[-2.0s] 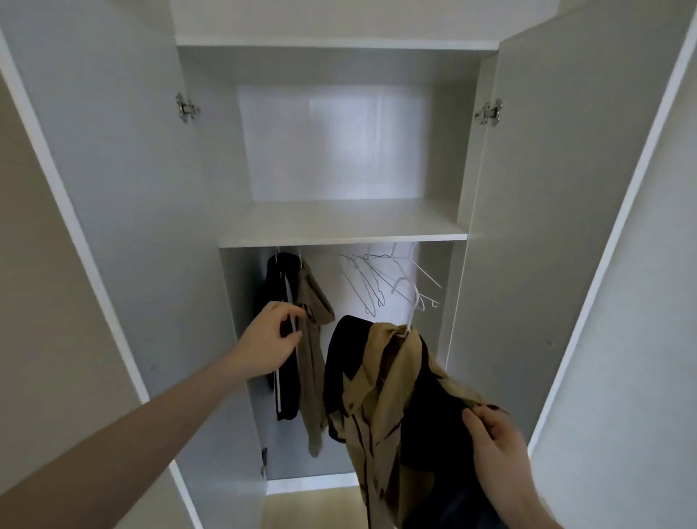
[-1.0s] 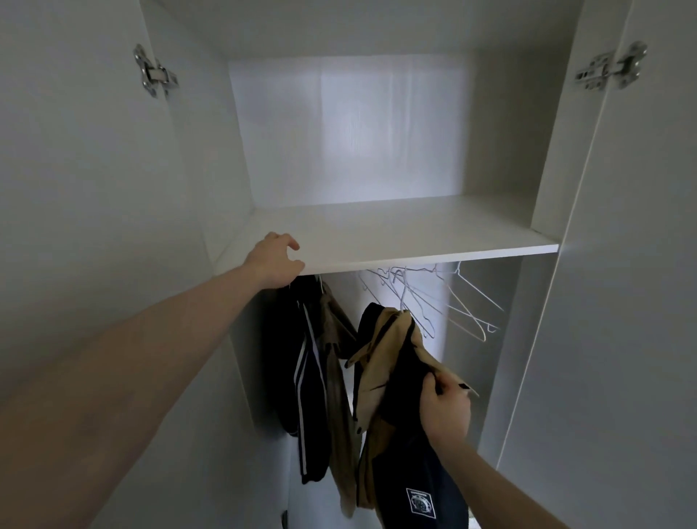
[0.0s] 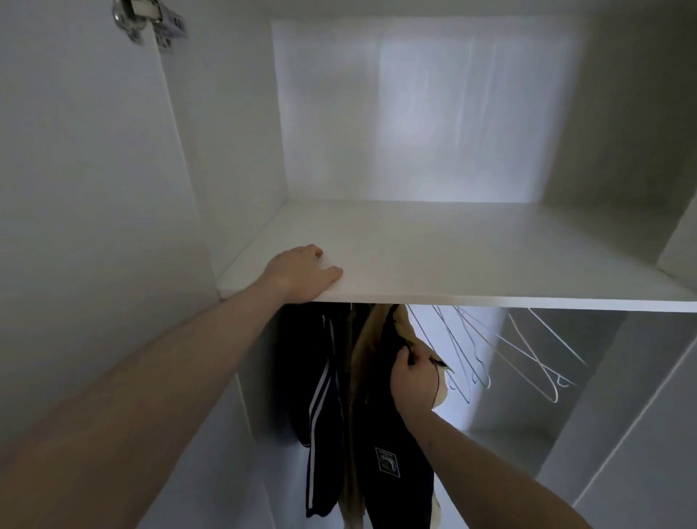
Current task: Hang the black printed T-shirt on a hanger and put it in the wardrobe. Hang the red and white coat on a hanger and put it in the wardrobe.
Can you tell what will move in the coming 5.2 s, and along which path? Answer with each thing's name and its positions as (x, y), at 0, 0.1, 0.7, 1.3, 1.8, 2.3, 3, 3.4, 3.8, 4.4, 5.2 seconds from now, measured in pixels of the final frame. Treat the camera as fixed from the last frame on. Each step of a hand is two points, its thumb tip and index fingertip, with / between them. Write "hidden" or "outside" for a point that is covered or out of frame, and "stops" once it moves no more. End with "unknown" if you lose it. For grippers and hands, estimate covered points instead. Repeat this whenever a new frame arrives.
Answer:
tan and black jacket on a hanger: (392, 420) (388, 420) (383, 417) (370, 425) (381, 422) (381, 422) (381, 422) (381, 422) (381, 422) (381, 422) hidden
white wire hanger: (436, 349) (436, 349) (436, 349) (436, 349) (436, 349) (439, 347) (428, 352) (431, 364) (466, 454) outside hidden
left hand: (339, 268)/(316, 254) (339, 268)/(317, 255) (340, 270)/(320, 256) (341, 270)/(321, 256) (340, 269)/(321, 257) (337, 269)/(321, 255) (341, 268)/(321, 257) (341, 264)/(322, 256) (340, 266)/(332, 249) outside unknown
right hand: (411, 351)/(403, 367) (406, 344)/(397, 359) (385, 344)/(377, 357) (376, 377)/(375, 377) (451, 367)/(460, 351) (451, 365)/(456, 355) (441, 359)/(436, 362) (457, 429)/(452, 441) outside unknown

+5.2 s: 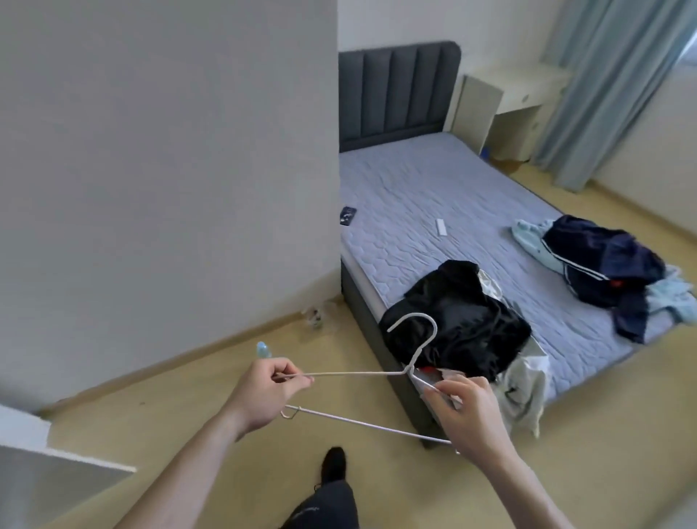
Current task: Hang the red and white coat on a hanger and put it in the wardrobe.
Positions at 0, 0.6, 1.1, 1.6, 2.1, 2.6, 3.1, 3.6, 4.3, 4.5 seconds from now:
white wire hanger: (387, 393) (470, 287) (530, 303) (533, 327) (549, 291) (488, 240) (447, 209) (409, 220) (411, 274) (403, 328)
black printed T-shirt: (457, 322) (457, 322) (457, 322) (441, 330) (464, 320) (436, 324) (411, 353) (364, 344) (304, 396) (304, 421)
left hand: (310, 379)/(300, 391) (401, 296)/(399, 289) (450, 327)/(450, 328) (452, 347)/(445, 348) (470, 300)/(469, 293) (459, 250)/(469, 237) (399, 315)/(388, 307) (306, 365)/(299, 369) (294, 272)/(312, 290) (283, 262)/(298, 282)
right hand: (425, 392)/(424, 401) (497, 315)/(498, 329) (530, 321)/(527, 322) (537, 341)/(533, 344) (540, 318)/(547, 316) (500, 289)/(510, 282) (444, 260)/(441, 260) (403, 255)/(385, 270) (389, 345)/(400, 321) (380, 398)/(389, 355)

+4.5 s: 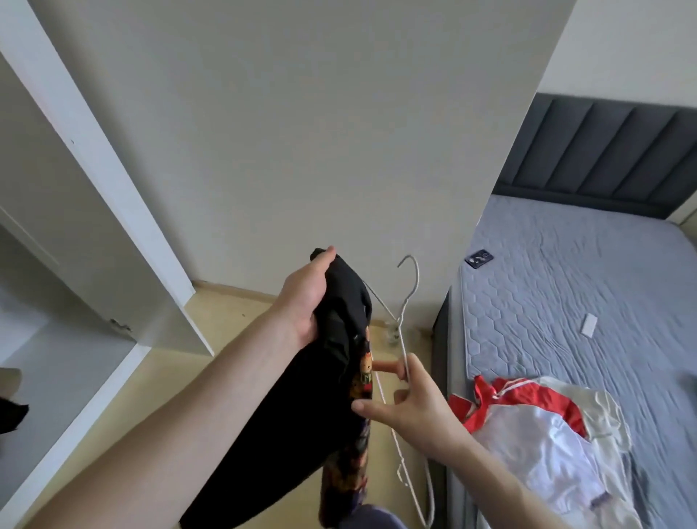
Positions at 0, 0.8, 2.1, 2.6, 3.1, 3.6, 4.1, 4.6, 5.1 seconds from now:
white wire hanger: (399, 360) (438, 261) (364, 331) (394, 308) (365, 358) (372, 361) (387, 340) (372, 326) (369, 336)
black printed T-shirt: (310, 398) (384, 373) (306, 399) (356, 420) (339, 469) (314, 428) (272, 353) (289, 370) (306, 381)
left hand: (340, 248)/(348, 273) (344, 410)/(324, 344) (313, 271)/(310, 290) (307, 353)/(293, 350) (296, 402)/(272, 414) (295, 319)/(298, 329) (276, 262)/(276, 263) (300, 247)/(300, 251) (305, 256)/(295, 270)
right hand: (351, 410)/(387, 384) (418, 288)/(440, 300) (329, 362)/(349, 371) (373, 364)/(384, 369) (375, 417)/(392, 414) (383, 371)/(406, 400) (427, 329)/(412, 371) (401, 319)/(385, 367) (402, 335)/(388, 387)

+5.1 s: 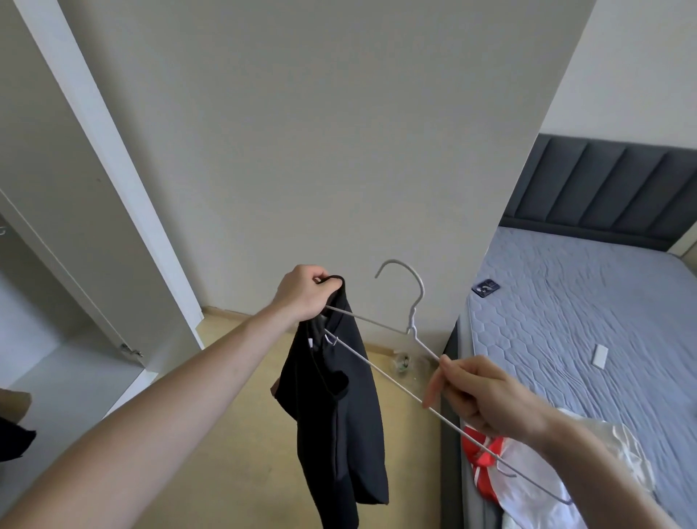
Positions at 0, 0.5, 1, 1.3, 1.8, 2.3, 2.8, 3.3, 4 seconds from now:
white wire hanger: (405, 354) (406, 340) (406, 344) (402, 344) (419, 334) (426, 313) (435, 252) (402, 239) (388, 231)
black printed T-shirt: (332, 404) (313, 373) (319, 379) (331, 383) (330, 371) (342, 333) (332, 355) (335, 352) (388, 357)
left hand: (336, 281)/(326, 294) (324, 260)/(321, 272) (331, 254)/(328, 268) (356, 249)/(353, 265) (411, 304)/(410, 296) (365, 252)/(353, 256) (350, 223)/(340, 233) (320, 215)/(313, 226) (316, 251)/(278, 262)
right hand: (438, 353)/(424, 404) (443, 340)/(437, 391) (429, 330)/(403, 329) (415, 326)/(392, 332) (418, 323)/(406, 340) (432, 304)/(419, 306) (424, 354)/(419, 322) (453, 347)/(461, 352) (523, 290)/(540, 301)

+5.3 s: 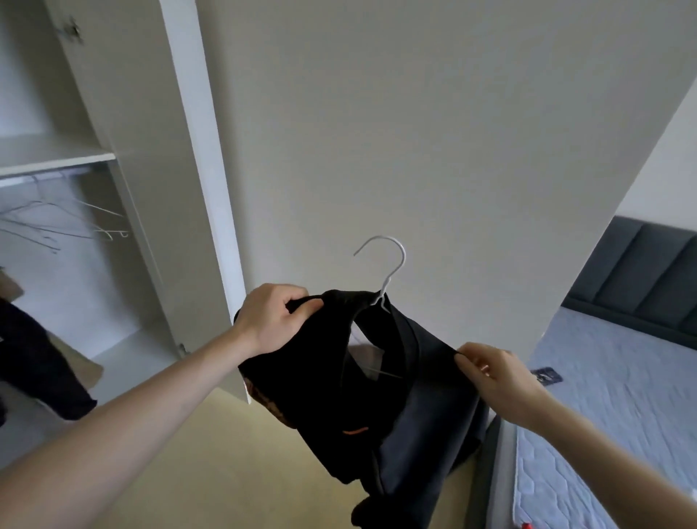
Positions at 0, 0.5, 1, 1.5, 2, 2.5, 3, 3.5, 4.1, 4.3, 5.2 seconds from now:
white wire hanger: (381, 297) (271, 284) (163, 254) (97, 202) (61, 198) (25, 207) outside outside hidden hidden hidden
black printed T-shirt: (376, 404) (299, 393) (211, 372) (176, 318) (125, 306) (94, 309) (68, 316) (54, 315) (59, 313) (53, 315) (56, 321)
left hand: (318, 298)/(290, 315) (246, 311)/(249, 322) (111, 294)/(125, 272) outside outside outside outside outside stops
right hand: (457, 358)/(457, 370) (366, 333)/(365, 350) (253, 304)/(249, 315) (159, 255)/(153, 267) (110, 240)/(104, 245) (77, 238)/(73, 243) (40, 237)/(33, 241) (5, 234)/(0, 238) outside outside outside

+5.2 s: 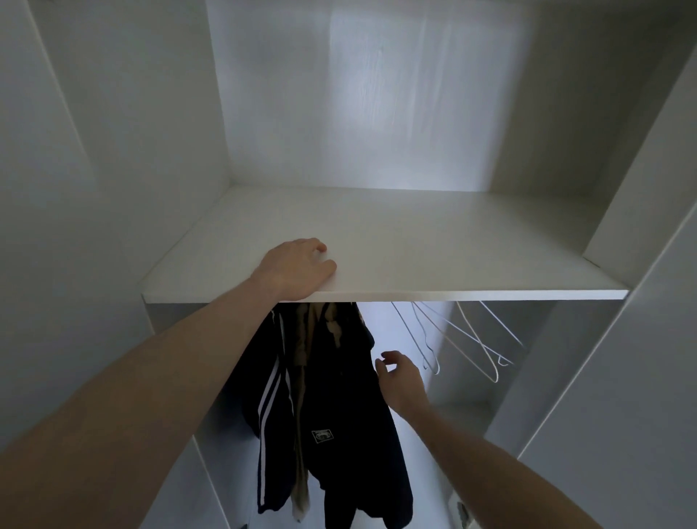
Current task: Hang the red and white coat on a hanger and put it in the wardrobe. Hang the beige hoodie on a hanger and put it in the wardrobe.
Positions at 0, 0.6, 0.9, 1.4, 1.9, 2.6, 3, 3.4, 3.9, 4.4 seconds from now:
silver wire hanger: (417, 336) (417, 336) (414, 332) (409, 332) (416, 342) outside outside hidden hidden hidden
left hand: (330, 262)/(324, 248) (332, 263)/(323, 249) (333, 262)/(324, 251) (332, 263)/(322, 249) (331, 259)/(324, 252) (406, 441)/(433, 422) outside unknown
right hand: (379, 359)/(382, 354) (424, 351)/(432, 338) (425, 358)/(422, 351) (428, 348)/(415, 340) (457, 406)/(444, 394) outside unknown

